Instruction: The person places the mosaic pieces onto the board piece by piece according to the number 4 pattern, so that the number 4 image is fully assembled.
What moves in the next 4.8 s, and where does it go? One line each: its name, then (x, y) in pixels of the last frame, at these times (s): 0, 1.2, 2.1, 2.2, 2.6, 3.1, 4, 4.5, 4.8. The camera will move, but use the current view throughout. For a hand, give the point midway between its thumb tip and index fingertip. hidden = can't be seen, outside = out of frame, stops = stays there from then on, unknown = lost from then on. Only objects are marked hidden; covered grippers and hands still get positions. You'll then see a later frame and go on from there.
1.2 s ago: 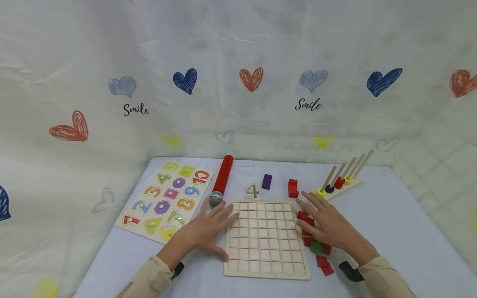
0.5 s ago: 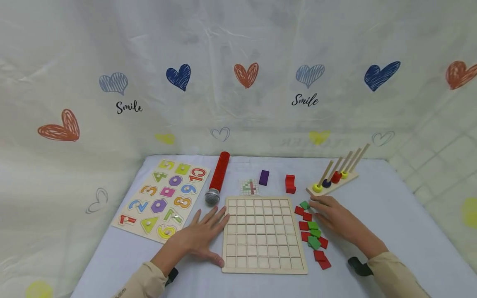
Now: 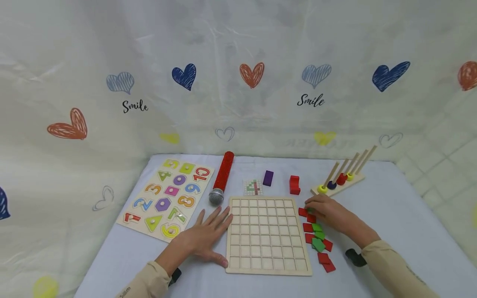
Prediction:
green square mosaic tile: (310, 210) (282, 205) (270, 203) stops
right hand: (314, 214) (287, 209) (278, 207) (278, 207) (277, 208) (285, 209) (322, 214) (333, 211) (332, 212)

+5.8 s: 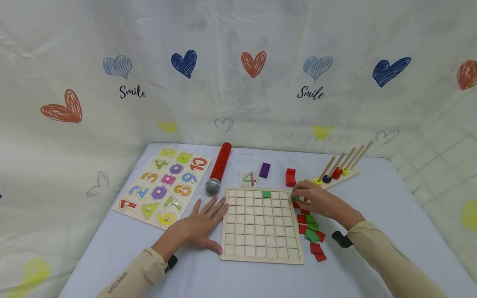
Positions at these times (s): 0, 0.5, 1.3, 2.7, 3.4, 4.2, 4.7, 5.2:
green square mosaic tile: (297, 199) (278, 199) (261, 202) stops
light green square mosaic tile: (311, 219) (311, 219) hidden hidden hidden (314, 218) (312, 218) (300, 216)
right hand: (301, 204) (284, 204) (268, 207) (270, 210) (293, 214) (317, 226) (316, 225) (305, 221)

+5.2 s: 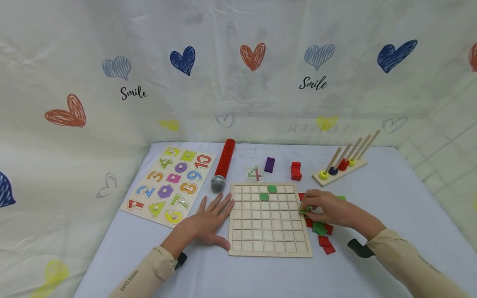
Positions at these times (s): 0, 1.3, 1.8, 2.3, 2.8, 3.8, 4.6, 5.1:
light green square mosaic tile: (305, 211) (260, 206) (254, 205) stops
right hand: (310, 216) (267, 211) (262, 211) (262, 211) (268, 208) (308, 207) (345, 208) (344, 207)

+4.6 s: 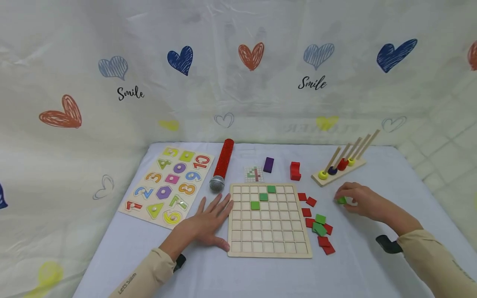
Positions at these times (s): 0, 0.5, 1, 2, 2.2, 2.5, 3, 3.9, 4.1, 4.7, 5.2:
light green square mosaic tile: (342, 200) (342, 201) (330, 202) (293, 208) (283, 209) (263, 211) (247, 216) stops
right hand: (345, 208) (344, 207) (332, 208) (297, 212) (287, 213) (268, 216) (252, 221) (253, 221) (260, 220) (282, 218) (303, 220)

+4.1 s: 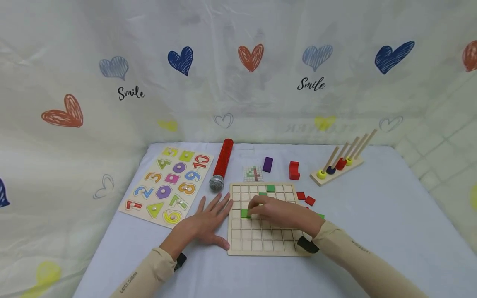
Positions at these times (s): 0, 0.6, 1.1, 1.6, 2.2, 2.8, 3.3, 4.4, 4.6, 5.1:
green square mosaic tile: hidden hidden hidden (318, 227) (319, 223) (317, 221) (299, 218) (249, 221) stops
right hand: (259, 219) (281, 217) (302, 218) (321, 233) (323, 230) (319, 227) (301, 225) (253, 227) stops

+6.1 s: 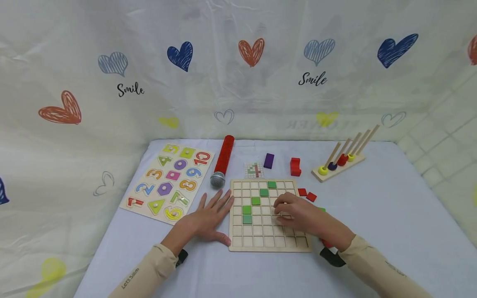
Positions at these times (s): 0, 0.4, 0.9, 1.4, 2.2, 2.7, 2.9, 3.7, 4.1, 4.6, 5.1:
light green square mosaic tile: (322, 210) (322, 210) (322, 210) (321, 212) (290, 213) (265, 219) (260, 220) stops
right hand: (284, 221) (302, 221) (325, 221) (326, 220) (299, 218) (273, 224) (267, 225) (268, 230) (288, 225) (307, 223) (320, 229)

